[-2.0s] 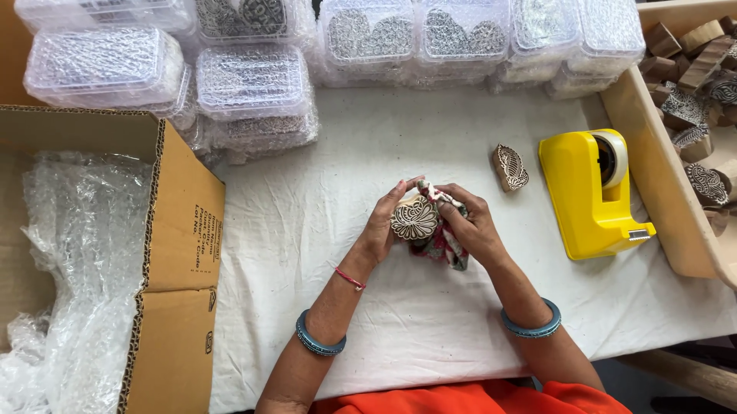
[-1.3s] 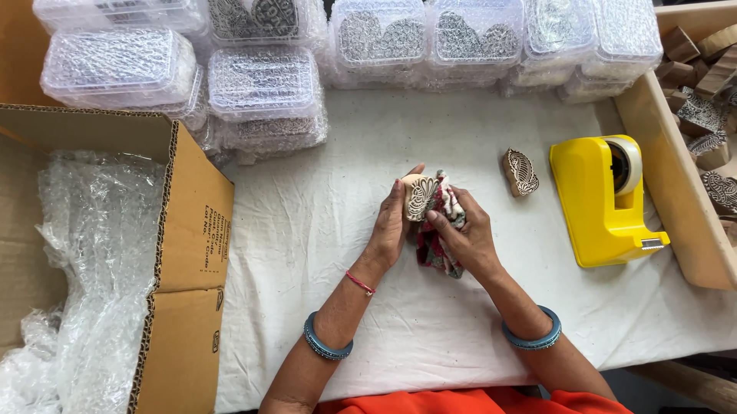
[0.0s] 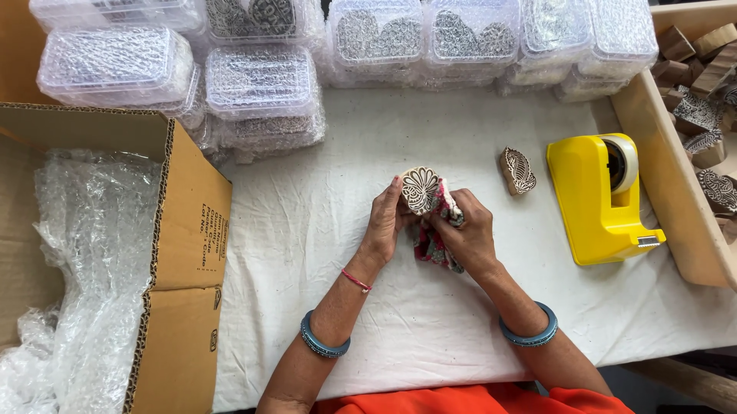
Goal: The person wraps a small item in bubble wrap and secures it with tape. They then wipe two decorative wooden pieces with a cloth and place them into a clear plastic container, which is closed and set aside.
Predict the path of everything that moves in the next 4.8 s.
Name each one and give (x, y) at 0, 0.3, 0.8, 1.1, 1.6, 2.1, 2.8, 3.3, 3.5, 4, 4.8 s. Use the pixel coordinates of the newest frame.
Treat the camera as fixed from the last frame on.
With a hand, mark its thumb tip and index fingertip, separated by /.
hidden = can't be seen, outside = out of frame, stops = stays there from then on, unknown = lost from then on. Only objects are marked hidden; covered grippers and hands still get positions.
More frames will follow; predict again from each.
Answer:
wooden printing block with fan-tailed peacock carving: (419, 191) (419, 190) (418, 184) (415, 183) (424, 186) (414, 183) (422, 196) (426, 199) (428, 207) (424, 215) (421, 217)
pink floral cloth: (436, 236) (435, 238) (427, 243) (420, 233) (410, 227) (432, 241) (440, 236) (444, 232) (448, 229) (446, 235) (447, 242)
left hand: (394, 178)/(419, 179) (396, 180)/(418, 183) (395, 181)/(411, 177) (392, 181)/(408, 178) (404, 184)/(418, 180) (391, 181)/(408, 180) (401, 184)/(418, 186) (408, 188)/(423, 190) (418, 191)/(431, 197) (417, 191)/(428, 204) (415, 189)/(423, 208)
right hand: (428, 216)/(436, 198) (435, 213)/(440, 211) (422, 218)/(432, 218) (413, 225)/(423, 221) (404, 237)/(410, 221) (436, 225)/(438, 208) (436, 207)/(436, 205) (445, 201)/(450, 200) (458, 189)/(459, 177) (445, 204)/(439, 192) (433, 213)/(434, 190)

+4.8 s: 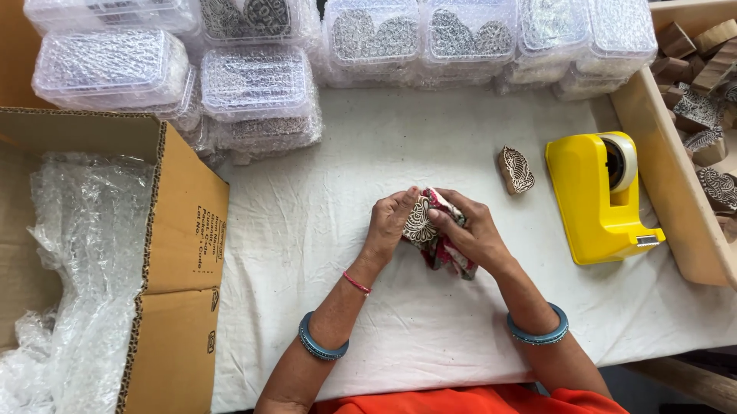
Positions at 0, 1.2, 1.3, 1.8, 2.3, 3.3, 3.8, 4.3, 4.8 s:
wooden printing block with fan-tailed peacock carving: (419, 217) (446, 243) (446, 240) (447, 237) (441, 202) (430, 206) (413, 185) (424, 183) (421, 179)
pink floral cloth: (444, 243) (475, 256) (476, 254) (479, 250) (456, 238) (448, 241) (434, 238) (440, 241) (426, 240)
left hand: (413, 190)/(421, 209) (437, 246)/(442, 222) (437, 243)/(439, 218) (441, 240)/(440, 200) (432, 216)/(428, 182) (413, 195)/(425, 188) (394, 188)/(398, 185) (417, 200)/(411, 192) (419, 200)/(409, 191)
right hand: (430, 213)/(432, 191) (450, 219)/(439, 219) (449, 215)/(441, 216) (451, 212)/(440, 216) (463, 186)/(448, 189) (454, 193)/(447, 191) (425, 210)/(435, 182) (436, 203)/(442, 195) (427, 211)/(430, 214)

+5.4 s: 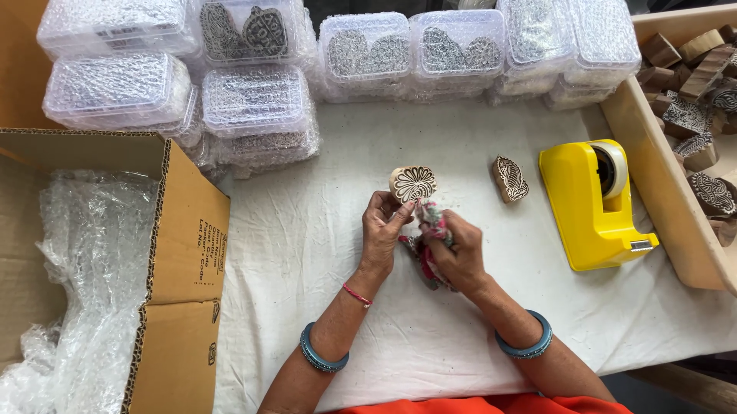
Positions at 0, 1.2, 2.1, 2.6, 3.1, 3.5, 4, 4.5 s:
wooden printing block with fan-tailed peacock carving: (412, 184) (412, 191) (411, 199) (414, 207) (412, 203) (413, 203) (407, 202) (406, 201)
pink floral cloth: (427, 247) (442, 248) (449, 245) (446, 243) (444, 243) (506, 286) (536, 264) (566, 264)
left hand: (411, 202)/(403, 196) (397, 196)/(399, 190) (395, 193)/(398, 185) (395, 193)/(403, 183) (394, 195)/(397, 179) (399, 195)/(401, 181) (417, 232)/(390, 176) (411, 226)/(388, 178)
right hand: (423, 228)/(423, 221) (446, 219)/(437, 207) (445, 221)/(433, 210) (434, 210)/(430, 202) (439, 209)/(435, 200) (482, 260)/(489, 242) (522, 250)/(541, 212) (492, 196)/(517, 159)

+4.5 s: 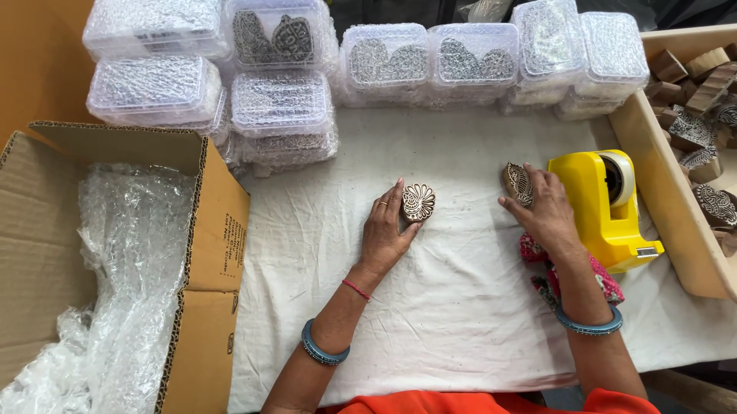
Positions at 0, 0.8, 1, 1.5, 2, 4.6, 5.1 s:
wooden printing block with fan-tailed peacock carving: (418, 202) (420, 203) (419, 204) (467, 198) (500, 187) (491, 177) (491, 177)
wooden printing block with pointed paisley carving: (517, 184) (484, 180) (484, 182) (521, 175) (525, 178) (522, 171) (520, 174)
pink floral cloth: (556, 273) (556, 273) (556, 273) (556, 273) (556, 273) (556, 273) (538, 258)
left hand: (421, 227)/(401, 180) (422, 228)/(402, 180) (427, 230)/(403, 181) (469, 222)/(457, 170) (502, 208)/(489, 163) unknown
right hand: (502, 200)/(527, 165) (479, 192)/(498, 160) (477, 197)/(502, 158) (510, 187)/(531, 160) (524, 184)/(540, 175) (513, 173)/(537, 162) (536, 255)/(557, 222)

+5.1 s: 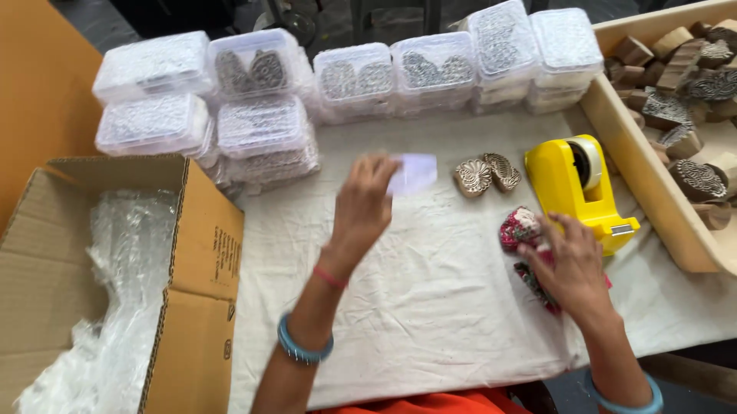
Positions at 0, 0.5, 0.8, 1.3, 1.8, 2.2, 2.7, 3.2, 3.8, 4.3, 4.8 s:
pink floral cloth: (530, 251) (542, 252) (378, 212) (374, 202) (477, 230) (510, 236) stops
clear plastic container with hinged lid: (408, 175) (393, 218) (377, 236) (385, 217) (385, 202) (408, 226) (399, 218) (392, 262) (388, 221) (388, 226) (372, 224)
left hand: (380, 190)/(398, 163) (399, 265)/(357, 198) (399, 252)/(341, 199) (398, 252)/(352, 201) (363, 221)/(370, 208) (357, 210)/(399, 218) (373, 233)/(362, 200) (361, 217)/(401, 223) (386, 237)/(351, 201) (389, 237)/(353, 205) (396, 238)/(354, 206)
right hand: (522, 246)/(538, 212) (552, 258)/(546, 227) (391, 213)/(391, 198) (386, 220)/(386, 210) (486, 230)/(491, 194) (423, 254)/(418, 189) (408, 264)/(417, 200) (414, 275)/(379, 228) (409, 242)/(411, 214) (407, 230)/(410, 213) (373, 226)/(372, 210)

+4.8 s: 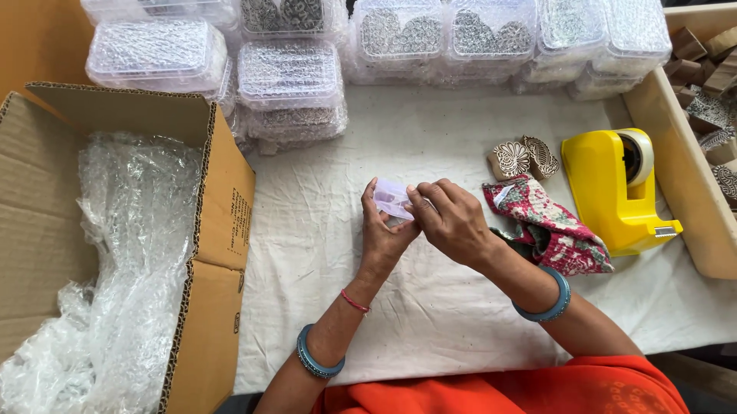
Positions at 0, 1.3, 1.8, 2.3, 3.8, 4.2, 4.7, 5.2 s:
pink floral cloth: (552, 228) (532, 235) (418, 208) (408, 223) (436, 175) (391, 185) (423, 160) (414, 191)
clear plastic container with hinged lid: (403, 202) (439, 192) (398, 170) (404, 176) (414, 206) (407, 201) (416, 203) (407, 202)
left hand: (424, 220)/(379, 179) (407, 179)/(418, 168) (370, 184)/(389, 175) (372, 188)/(394, 178) (376, 184)/(392, 162) (380, 185)/(399, 171) (385, 187)/(399, 166) (393, 191)/(401, 167)
right hand: (408, 205)/(410, 188) (552, 251)/(547, 226) (402, 227)/(399, 207) (415, 222)/(416, 210) (441, 192)/(438, 179) (405, 199)/(399, 183) (421, 171)/(420, 148) (411, 210)/(423, 202)

